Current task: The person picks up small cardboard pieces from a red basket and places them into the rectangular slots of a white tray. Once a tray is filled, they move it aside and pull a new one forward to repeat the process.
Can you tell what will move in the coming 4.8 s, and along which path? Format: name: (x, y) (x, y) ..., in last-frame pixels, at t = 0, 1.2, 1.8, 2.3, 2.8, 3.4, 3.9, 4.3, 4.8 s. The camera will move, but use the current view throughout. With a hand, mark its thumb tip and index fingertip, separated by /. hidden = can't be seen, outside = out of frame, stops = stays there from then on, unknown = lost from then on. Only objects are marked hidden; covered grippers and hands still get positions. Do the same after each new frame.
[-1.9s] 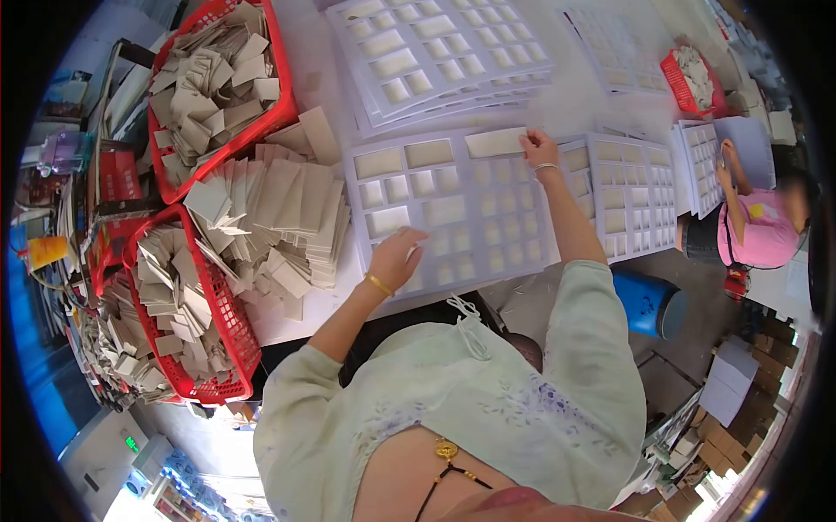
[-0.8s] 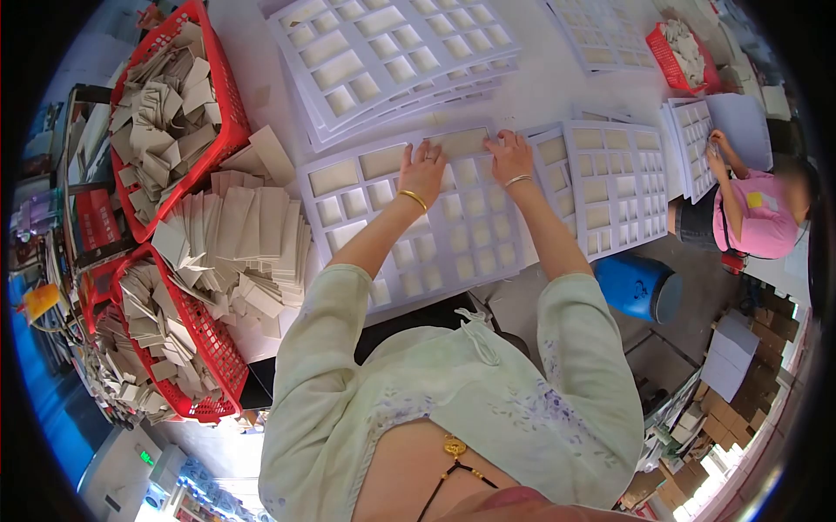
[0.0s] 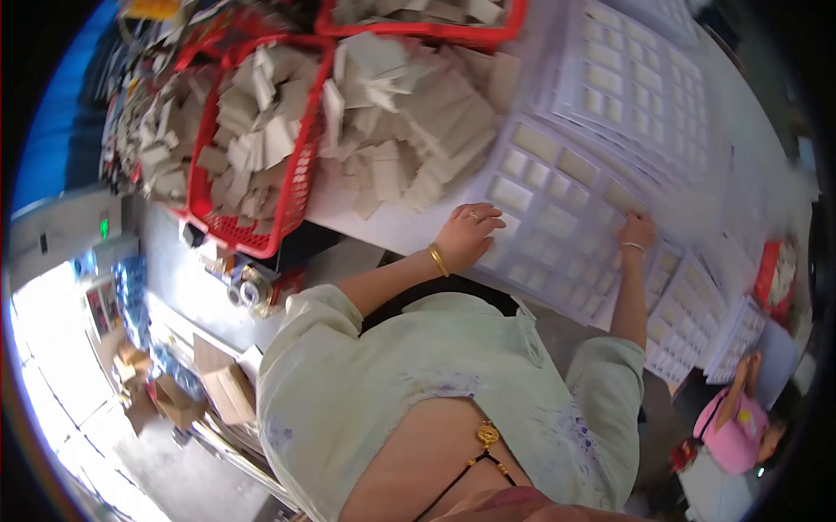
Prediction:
small cardboard piece: hidden hidden (235, 208) (305, 181) (502, 175) (513, 164) stops
small cardboard piece: hidden hidden hidden (347, 134) (560, 188) (556, 183) (534, 172) (534, 173) hidden
left hand: (489, 240)/(501, 227) (250, 214)/(251, 212) (231, 217)/(226, 209) (293, 185)/(294, 175) (497, 172)/(500, 161) (515, 154)/(517, 151) (501, 167)/(512, 167) (407, 171)/(418, 164) (186, 202)/(185, 197)
right hand: (629, 224)/(629, 212) (285, 197)/(285, 193) (292, 203)/(289, 201) (353, 128)/(354, 125) (573, 192)/(578, 180) (569, 182)/(570, 174) (544, 167)/(543, 161) (539, 184)/(535, 180) (551, 187)/(546, 171)

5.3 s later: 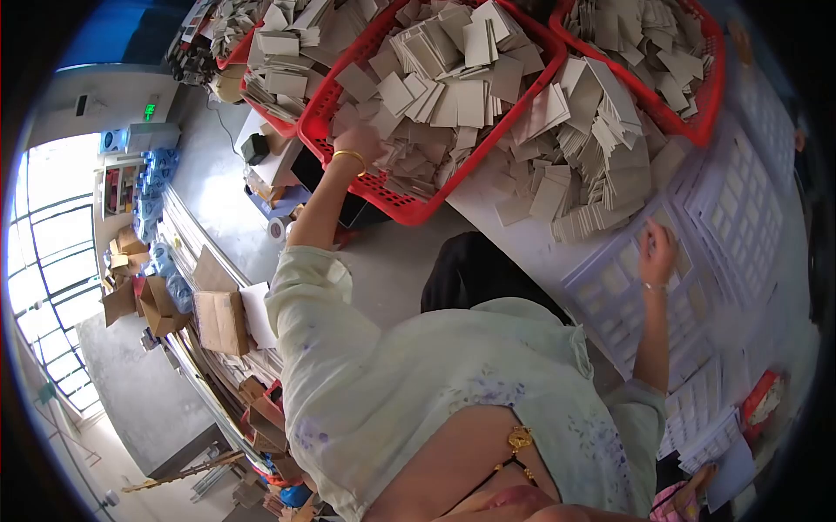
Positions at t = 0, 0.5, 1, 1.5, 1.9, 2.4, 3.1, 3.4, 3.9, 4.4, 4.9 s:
small cardboard piece: hidden hidden (396, 151) (643, 204) (665, 271) stops
small cardboard piece: hidden hidden (412, 135) (634, 243) (682, 339) (680, 295) (673, 285) stops
rectangular cardboard piece: hidden hidden hidden hidden hidden hidden hidden hidden hidden (543, 203) (558, 216)
left hand: (384, 157)/(372, 143) (403, 197)/(396, 172) (381, 146)/(386, 139) (645, 204)/(653, 197) (672, 263)/(674, 262) (669, 259)/(670, 261) (652, 279)/(657, 281) (613, 270)/(620, 271) (532, 218)/(537, 210) (502, 213)/(497, 193) (491, 223)/(487, 207)
right hand: (645, 230)/(648, 219) (424, 185)/(419, 182) (433, 155)/(426, 148) (637, 256)/(643, 252) (682, 337)/(686, 333) (688, 300)/(691, 297) (682, 287)/(682, 281) (665, 300)/(665, 290) (607, 240)/(618, 219) (550, 209)/(551, 186) (571, 215)/(575, 210)

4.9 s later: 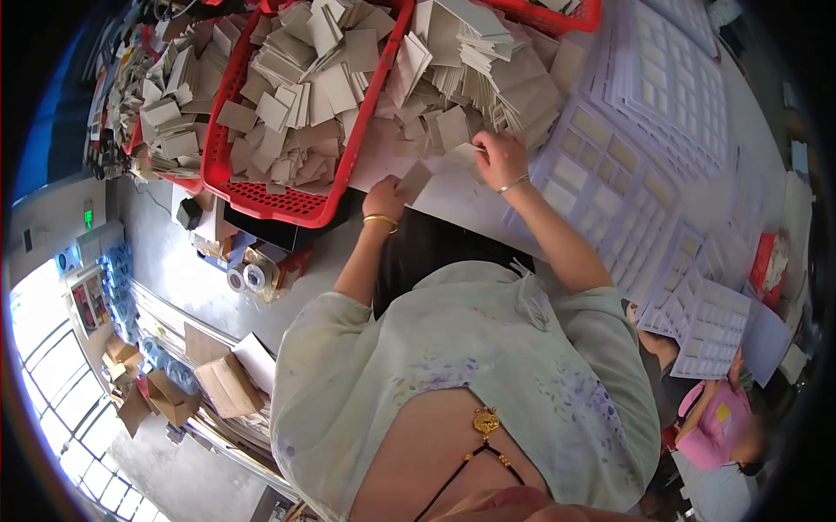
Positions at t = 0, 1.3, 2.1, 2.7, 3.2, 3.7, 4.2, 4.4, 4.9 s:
rectangular cardboard piece: (414, 181) (571, 175) stops
rectangular cardboard piece: (464, 158) (570, 207) (557, 197) stops
small cardboard piece: hidden hidden hidden hidden (392, 189) (400, 184) (526, 215) (540, 217) (537, 220)
small cardboard piece: hidden hidden hidden hidden hidden (402, 151) (580, 219) (574, 236) (556, 229)
left hand: (406, 193)/(397, 179) (553, 170)/(564, 164) (532, 212)/(547, 208) (408, 168)/(399, 147) (396, 198)/(382, 180) (388, 188)/(390, 174) (517, 212)/(522, 204) (538, 211)/(546, 208) (544, 211)/(544, 211)
right hand: (477, 151)/(478, 145) (589, 214)/(591, 209) (571, 219)/(567, 212) (430, 151)/(423, 140) (375, 154)/(378, 147) (412, 152)/(412, 149) (585, 227)/(590, 220) (578, 241)/(581, 235) (562, 228)/(563, 224)

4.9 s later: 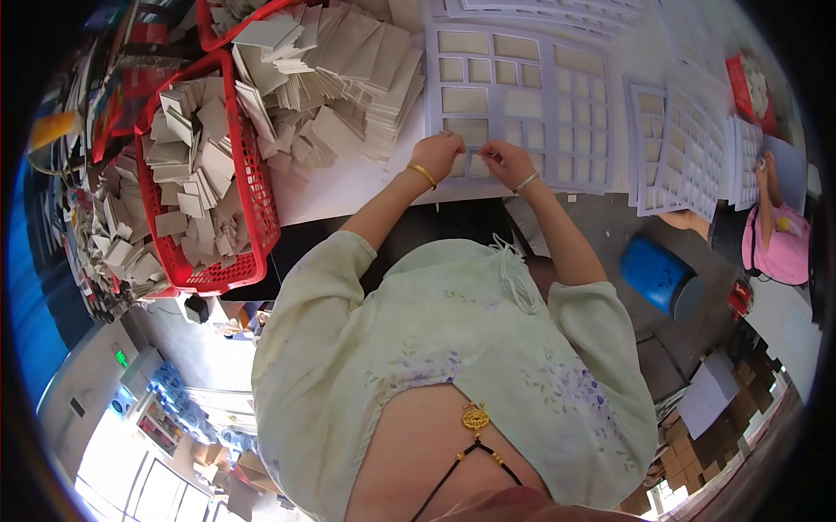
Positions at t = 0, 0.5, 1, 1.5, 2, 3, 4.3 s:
white compartment tray: (517, 107) (517, 107) (517, 107) (517, 107) (532, 111) (682, 135) (693, 111)
left hand: (458, 150)/(458, 151) (446, 176)/(461, 166) (440, 184)/(453, 169) (424, 177)/(429, 150) (420, 181)/(433, 153) (435, 187)/(438, 152) (351, 130)/(355, 117)
right hand: (484, 158)/(484, 153) (484, 163)/(484, 157) (494, 177)/(484, 169) (558, 166)/(574, 152) (636, 182)/(631, 179) (698, 137)/(702, 137) outside

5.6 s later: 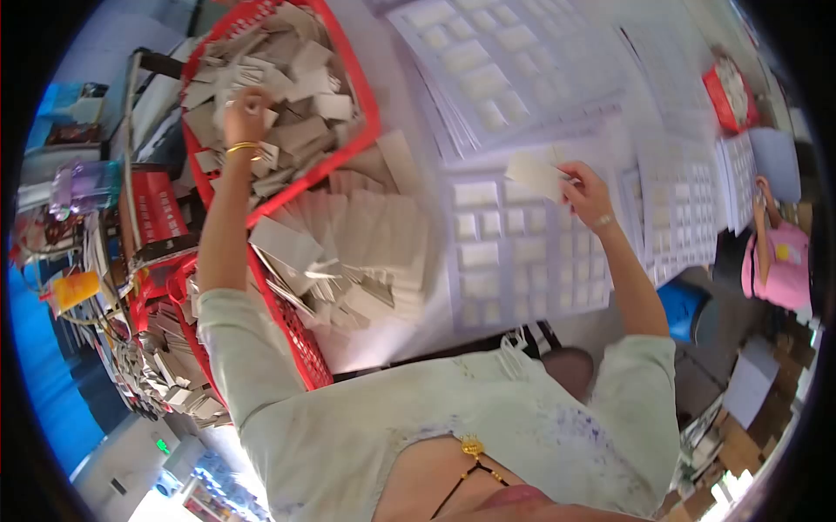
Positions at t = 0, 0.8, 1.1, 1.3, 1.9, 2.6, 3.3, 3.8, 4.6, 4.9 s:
wide cardboard piece: (536, 175) (467, 199) stops
wide cardboard piece: (243, 94) (426, 252) (492, 252) (526, 193) (517, 194) stops
long cardboard strip: (398, 159) (398, 159) (398, 159) (398, 159) (398, 159) (398, 159) (465, 154) (585, 187) (574, 190) (571, 190)
left hand: (262, 96)/(261, 94) (415, 262)/(406, 239) (486, 249)/(486, 232) (471, 230)/(482, 213) (501, 220)/(511, 205) (500, 220)/(503, 204) (490, 234)/(497, 213) (518, 219)/(527, 203) (550, 213)/(554, 199) (550, 265)/(567, 250)
right hand: (563, 181)/(559, 171) (487, 189)/(485, 177) (510, 237)/(508, 231) (545, 196)/(545, 192) (532, 191)/(536, 187) (532, 202)/(530, 201) (495, 132)/(493, 121) (610, 192)/(614, 187) (593, 209)/(588, 198) (592, 209)/(585, 197)

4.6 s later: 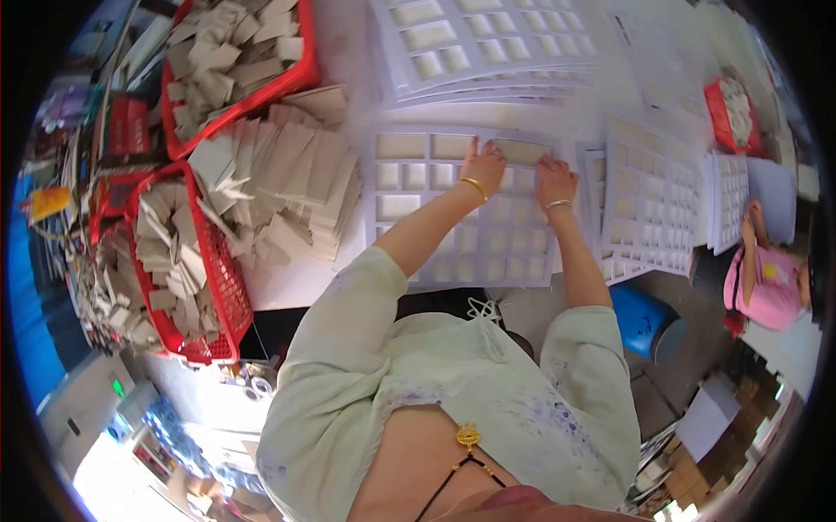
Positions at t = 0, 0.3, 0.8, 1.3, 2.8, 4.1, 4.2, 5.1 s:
small cardboard piece: hidden hidden hidden hidden (213, 291) (385, 177) stops
small cardboard piece: hidden hidden hidden hidden (191, 299) (359, 238) (360, 238) (394, 192)
left hand: (491, 171)/(499, 159) (474, 220)/(494, 205) (280, 283)/(278, 274) (175, 323)/(176, 320) (189, 305)/(192, 299) (355, 243)/(349, 230) (356, 243)/(350, 230) (387, 189)/(384, 182)
right hand: (544, 177)/(540, 166) (544, 178)/(537, 166) (512, 161)/(504, 141) (197, 307)/(189, 309) (211, 293)/(207, 280) (387, 170)/(384, 162) (388, 167)/(387, 160) (476, 186)/(478, 186)

